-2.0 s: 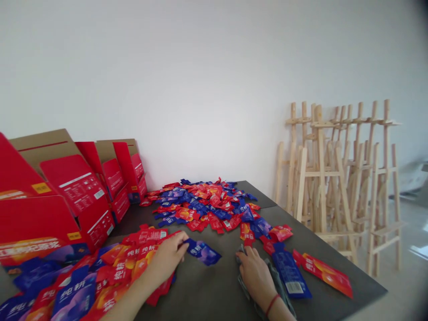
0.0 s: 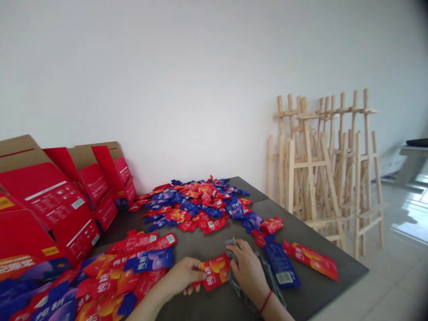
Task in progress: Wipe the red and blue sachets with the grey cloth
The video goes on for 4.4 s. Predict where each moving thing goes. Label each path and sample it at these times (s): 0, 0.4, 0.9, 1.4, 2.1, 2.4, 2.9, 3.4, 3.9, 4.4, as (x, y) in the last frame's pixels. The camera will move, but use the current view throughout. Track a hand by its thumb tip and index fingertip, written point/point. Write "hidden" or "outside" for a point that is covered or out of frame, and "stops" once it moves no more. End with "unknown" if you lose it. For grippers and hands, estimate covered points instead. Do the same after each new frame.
grey cloth: (266, 278) (261, 282) (271, 275) (259, 284) (258, 283) (264, 280) (266, 277) (266, 278) (260, 283) (266, 278)
left hand: (211, 276)/(206, 280) (209, 279)/(204, 282) (208, 279)/(208, 276) (207, 275)/(206, 274) (207, 275)/(212, 272) (205, 277)/(212, 270) (206, 274)/(209, 269) (207, 272)/(208, 270) (206, 273)/(210, 269) (203, 277)/(208, 272)
right hand: (237, 259)/(226, 249) (217, 274)/(208, 270) (245, 263)/(234, 258) (221, 277)/(207, 264) (214, 278)/(201, 268) (228, 266)/(216, 257) (239, 278)/(220, 264) (238, 281)/(219, 270) (224, 278)/(209, 270) (240, 264)/(227, 253)

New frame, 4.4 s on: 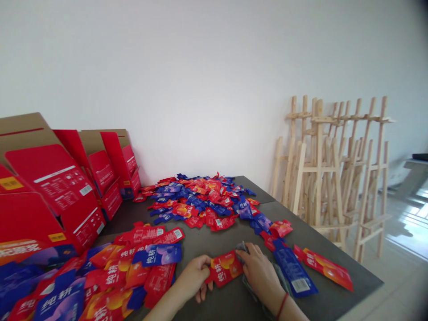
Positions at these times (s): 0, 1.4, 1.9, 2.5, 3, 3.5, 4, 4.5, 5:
grey cloth: (278, 281) (278, 279) (276, 279) (278, 280) (277, 281) (277, 278) (277, 279) (278, 280) (266, 289)
red sachet: (225, 268) (226, 268) (226, 268) (186, 258) (157, 250) (157, 253) stops
red sachet: (223, 223) (223, 223) (223, 223) (223, 223) (223, 223) (225, 223) (228, 249) (230, 259) (234, 263)
left hand: (211, 275)/(216, 270) (212, 273)/(210, 280) (210, 272)/(210, 279) (173, 237)/(175, 238) (156, 230)/(158, 227) (227, 227)/(217, 214) (219, 262)/(220, 241) (230, 266)/(222, 261) (230, 261)/(233, 243)
right hand: (249, 265)/(236, 252) (244, 261)/(233, 256) (241, 266)/(228, 259) (250, 265)/(238, 253) (246, 265)/(236, 258) (247, 266)/(236, 255) (248, 266)/(236, 256) (238, 255)/(237, 253) (238, 259)/(236, 261)

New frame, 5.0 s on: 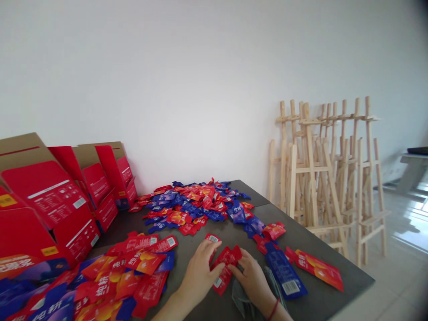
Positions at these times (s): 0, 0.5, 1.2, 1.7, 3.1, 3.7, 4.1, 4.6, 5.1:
grey cloth: (257, 294) (257, 294) (267, 285) (268, 285) (260, 292) (268, 285) (258, 288) (263, 285) (266, 285)
red sachet: (225, 269) (226, 268) (217, 279) (214, 278) (214, 274) (213, 275) (209, 280) (215, 274) (213, 277)
left hand: (221, 267)/(224, 248) (227, 247)/(228, 250) (200, 290)/(210, 287) (199, 296)/(208, 292) (197, 288)/(196, 292) stops
right hand: (230, 264)/(229, 267) (231, 262)/(232, 267) (228, 276)/(223, 270) (229, 272)/(221, 268) (214, 302)/(209, 300) (231, 269)/(226, 268) (212, 279)/(204, 279) (239, 261)/(233, 260) (227, 270)/(218, 265)

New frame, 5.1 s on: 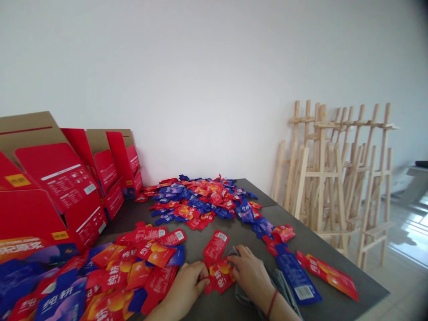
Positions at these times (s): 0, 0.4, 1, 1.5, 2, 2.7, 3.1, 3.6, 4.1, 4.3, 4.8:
grey cloth: (276, 286) (277, 284) (277, 285) (277, 285) (277, 286) (271, 291) (276, 284) (273, 291) (285, 289) (284, 284) (279, 286)
red sachet: (223, 274) (219, 263) (158, 244) (165, 241) stops
red sachet: (215, 247) (215, 247) (215, 247) (216, 246) (221, 256) (217, 282) (224, 274) stops
left hand: (206, 283)/(204, 285) (201, 267)/(199, 271) (143, 238)/(139, 241) (207, 267)/(215, 247) (212, 263)/(214, 269) (216, 282)/(210, 286) (209, 281)/(209, 279) (208, 278)/(209, 279) (208, 279)/(209, 278) (208, 278)/(209, 277) (212, 276)/(209, 278)
right hand: (236, 268)/(226, 262) (244, 258)/(236, 252) (242, 260)/(233, 254) (242, 260)/(234, 253) (245, 255)/(237, 245) (221, 279)/(213, 275) (239, 262)/(233, 260) (228, 294)/(222, 293) (252, 270)/(246, 267) (247, 261)/(241, 253) (238, 260)/(232, 259)

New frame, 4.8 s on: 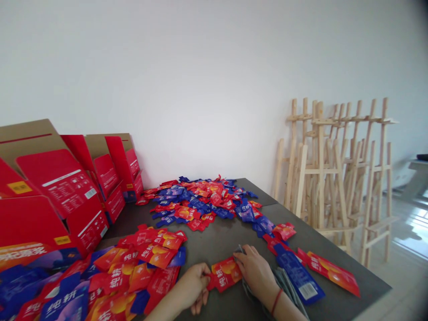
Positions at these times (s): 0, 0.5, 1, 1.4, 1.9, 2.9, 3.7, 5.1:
grey cloth: (280, 284) (269, 288) (281, 286) (280, 283) (282, 288) (282, 291) (283, 290) (289, 289)
red sachet: (226, 273) (224, 271) (226, 272) (174, 250) (167, 242) stops
blue sachet: (300, 276) (300, 276) (300, 276) (300, 276) (300, 276) (293, 264) (221, 261) (229, 272)
left hand: (214, 276)/(211, 279) (213, 275)/(213, 279) (212, 276)/(213, 282) (168, 238)/(165, 248) (158, 250)/(167, 239) (277, 264)/(281, 249) (215, 271)/(217, 274) (213, 282)/(218, 272)
right hand: (239, 260)/(233, 258) (219, 286)/(214, 282) (243, 270)/(237, 267) (245, 265)/(240, 264) (243, 266)/(239, 262) (240, 263)/(236, 256) (246, 263)/(240, 261) (252, 265)/(247, 262)

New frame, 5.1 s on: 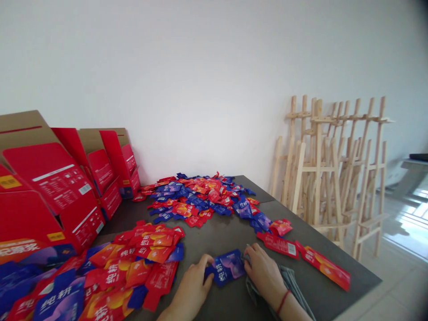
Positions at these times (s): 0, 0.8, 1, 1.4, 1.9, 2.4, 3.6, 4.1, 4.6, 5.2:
grey cloth: (285, 284) (274, 284) (281, 281) (275, 289) (285, 284) (277, 283) (274, 287) (275, 287) (284, 284) (277, 284)
blue sachet: (227, 267) (222, 269) (225, 267) (226, 265) (226, 267) (227, 264) (223, 278) (226, 276) (231, 277) (223, 286)
left hand: (210, 277)/(215, 267) (209, 278)/(215, 262) (210, 279)/(215, 262) (209, 277)/(214, 259) (209, 278)/(212, 258) (205, 266)/(210, 271) (208, 282)/(216, 289) (210, 283)/(214, 287) (210, 284)/(216, 289) (217, 269)/(215, 269)
right hand: (249, 261)/(244, 258) (228, 258)/(224, 259) (240, 254)/(237, 254) (227, 286)/(221, 282) (248, 270)/(242, 267) (249, 246)/(246, 246) (228, 273)/(225, 278) (220, 287)/(220, 290) (247, 282)/(238, 282) (229, 273)/(221, 269)

